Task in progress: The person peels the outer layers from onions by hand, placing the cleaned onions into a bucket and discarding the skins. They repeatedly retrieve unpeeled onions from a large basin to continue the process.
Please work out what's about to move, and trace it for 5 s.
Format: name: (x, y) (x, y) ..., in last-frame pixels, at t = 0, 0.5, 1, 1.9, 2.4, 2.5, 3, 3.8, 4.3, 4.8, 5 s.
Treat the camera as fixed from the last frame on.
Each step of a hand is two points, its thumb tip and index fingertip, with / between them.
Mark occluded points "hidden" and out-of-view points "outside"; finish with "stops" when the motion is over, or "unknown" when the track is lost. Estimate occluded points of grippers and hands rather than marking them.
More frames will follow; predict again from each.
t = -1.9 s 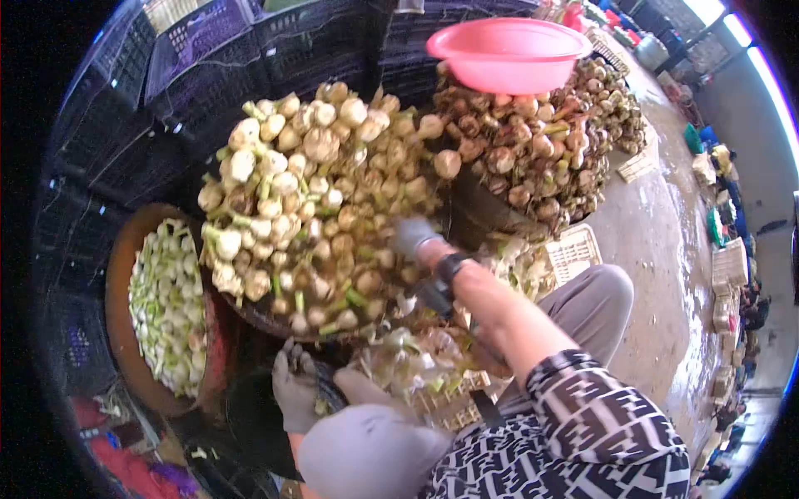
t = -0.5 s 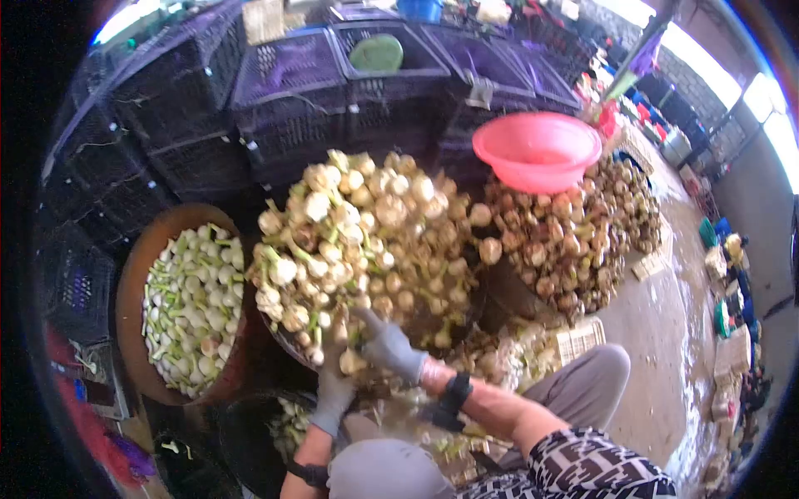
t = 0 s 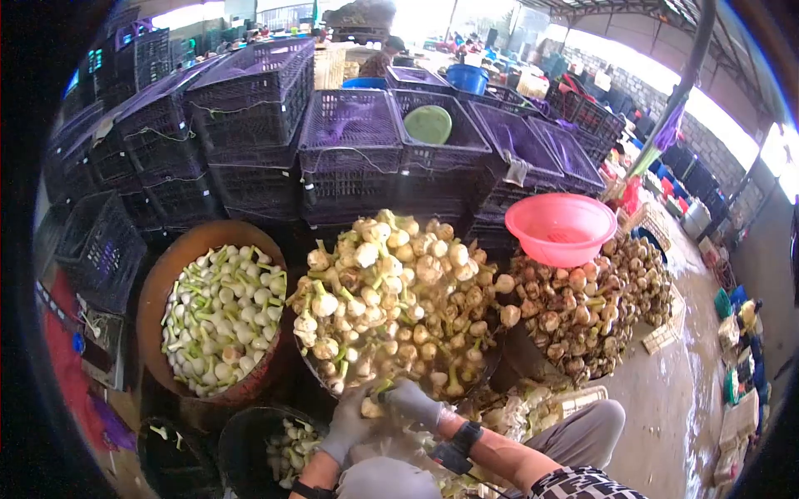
white onion with green stem: (373, 404) (354, 408) (350, 401) (343, 389) (232, 334) hidden hidden hidden hidden hidden hidden
large white onion with green stem: hidden hidden hidden hidden hidden hidden (393, 389) (372, 405) (360, 413) stops
left hand: (387, 418)/(376, 383) (331, 388)/(360, 392) (334, 393)/(351, 393) (322, 387)/(333, 388) (244, 355)/(259, 350) (267, 368)/(283, 363) (365, 405)/(349, 374) (386, 419)/(368, 390) (329, 395)/(362, 394) (339, 390)/(370, 396) (335, 389)/(370, 396)
right hand: (380, 393)/(384, 399) (382, 409)/(375, 400) (383, 417)/(384, 413) (449, 428)/(453, 417) (426, 392)/(424, 388) (421, 392)/(418, 392) (423, 386)/(419, 385) (388, 402)/(387, 399) (393, 401)/(391, 400) (378, 413)/(381, 418) (386, 405)/(384, 404)

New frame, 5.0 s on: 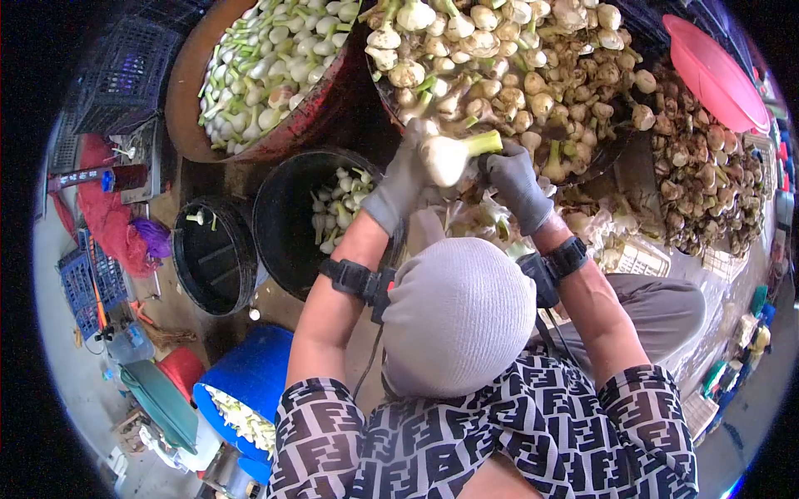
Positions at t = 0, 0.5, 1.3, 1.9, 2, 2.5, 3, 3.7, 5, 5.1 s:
large white onion with green stem: (447, 158) (444, 149) (439, 157) (425, 127) (347, 78) hidden hidden hidden hidden hidden
white onion with green stem: hidden hidden hidden (488, 163) (488, 163) (463, 150) (459, 144) (444, 143) (466, 174) (452, 169)
left hand: (415, 118)/(463, 139) (430, 129)/(445, 122) (416, 146)/(420, 137) (409, 125)/(402, 108) (337, 86)/(323, 73) (390, 124)/(389, 113) (474, 172)/(452, 121) (433, 142)/(451, 134) (444, 183)/(448, 169) (424, 180)/(424, 169)
right hand: (479, 159)/(474, 157) (487, 175)/(479, 167) (585, 184)/(580, 177) (529, 172)/(523, 160) (508, 164)/(499, 151) (490, 154)/(494, 149) (479, 156)/(466, 138) (469, 149)/(467, 140) (551, 173)/(549, 156) (570, 186)/(564, 174)

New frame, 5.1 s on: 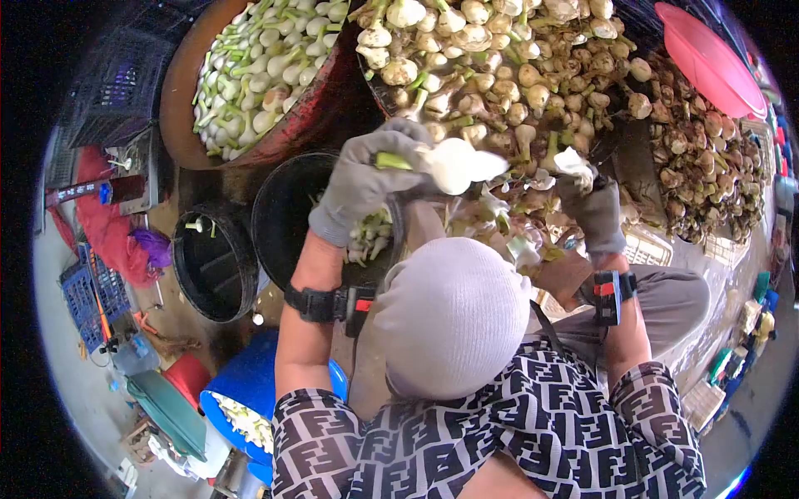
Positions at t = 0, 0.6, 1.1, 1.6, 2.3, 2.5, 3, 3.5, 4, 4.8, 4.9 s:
white onion with green stem: (448, 165) (460, 157) (260, 70) hidden hidden hidden hidden hidden hidden hidden hidden
white onion with green stem: hidden hidden (461, 152) (452, 150) (437, 147) (431, 156) (428, 147) (438, 163) (237, 85) hidden hidden
brownish split onion: hidden hidden hidden hidden hidden hidden hidden hidden hidden (470, 116) (490, 120)
left hand: (421, 177)/(420, 167) (441, 169)/(439, 161) (279, 109)/(275, 92) (345, 132)/(357, 119) (456, 164)/(436, 128) (413, 146)/(434, 144) (410, 132)/(413, 130) (424, 151)/(432, 135) (269, 102)/(283, 89) (421, 139)/(403, 106) (448, 128)/(417, 66)
right hand: (569, 177)/(562, 165) (489, 166)/(488, 149) (527, 173)/(514, 157) (463, 145)/(463, 144) (458, 144)/(457, 139) (466, 153)/(460, 143) (472, 164)/(471, 161) (513, 172)/(520, 163) (502, 142)/(487, 125) (498, 123)/(488, 102) (520, 128)/(508, 106)

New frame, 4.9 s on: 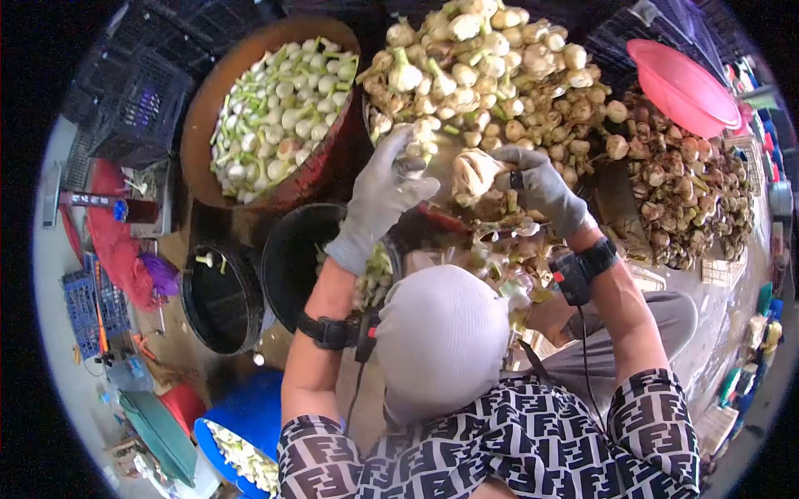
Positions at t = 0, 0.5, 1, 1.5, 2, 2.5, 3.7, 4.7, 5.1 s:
brownish split onion: (473, 175) (564, 219) (556, 250) (600, 266) (741, 249) hidden hidden hidden hidden
left hand: (436, 182)/(412, 131) (554, 255)/(578, 185) (561, 275)/(561, 225) (606, 298)/(607, 237) (569, 257)/(566, 238) (575, 274)/(570, 262) (574, 270)/(565, 261) (471, 173)/(461, 139) (491, 213)/(496, 167)
right hand: (498, 179)/(488, 161) (578, 227)/(572, 206) (584, 240)/(552, 230) (564, 274)/(581, 244) (746, 269)/(741, 262) (628, 370)/(623, 369) (736, 246)/(735, 230) (521, 194)/(515, 192) (535, 185)/(510, 185)

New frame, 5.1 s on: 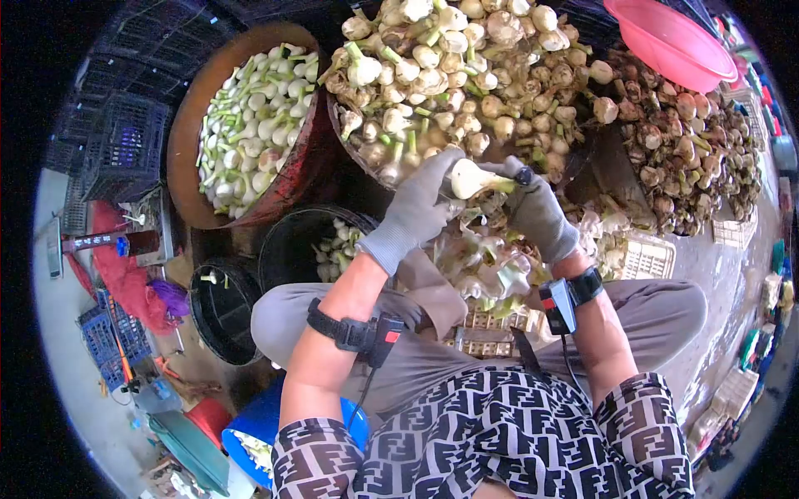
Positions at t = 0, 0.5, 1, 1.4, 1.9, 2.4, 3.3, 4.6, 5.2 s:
white onion with green stem: (471, 180) (456, 193) (449, 187) (452, 195) (455, 201) (439, 215) hidden hidden hidden
white onion with green stem: hidden hidden hidden hidden hidden hidden (470, 182) (444, 169) (436, 193)
left hand: (461, 204)/(459, 154) (461, 214)/(455, 170) (435, 172)/(447, 181) (443, 188)/(450, 186) (448, 191)/(457, 185) (437, 206)/(435, 198) (446, 189)/(428, 163) (431, 152)/(449, 166) (443, 170)/(429, 171)
right hand: (503, 168)/(477, 170) (471, 192)/(467, 183) (465, 206)/(464, 192) (472, 184)/(464, 176) (477, 197)/(465, 193) (485, 226)/(474, 218) (481, 177)/(471, 172) (466, 186)/(465, 168) (476, 206)/(464, 197)

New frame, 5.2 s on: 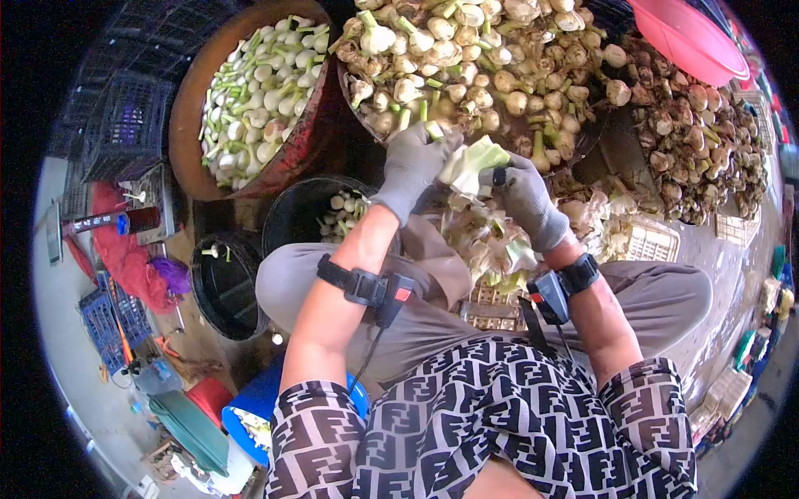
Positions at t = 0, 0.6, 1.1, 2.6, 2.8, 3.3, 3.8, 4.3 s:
white onion with green stem: (451, 160) (490, 165) (347, 60) hidden hidden hidden hidden hidden
white onion with green stem: hidden hidden hidden (467, 145) (469, 148) (442, 144) (457, 156) (429, 125)
white onion skin: hidden hidden hidden hidden hidden hidden (502, 158) (591, 166)
left hand: (459, 137)/(444, 138) (473, 142)/(476, 142) (310, 81)/(336, 71) (491, 165)/(474, 125) (459, 123)/(467, 132) (419, 110)/(446, 128) (458, 144)/(447, 142) (405, 119)/(410, 112)
right hand: (491, 174)/(480, 165) (572, 205)/(573, 203) (513, 162)/(506, 152) (488, 159)/(487, 154) (491, 150)/(484, 137) (485, 169)/(477, 159) (502, 174)/(499, 171) (583, 200)/(585, 190)

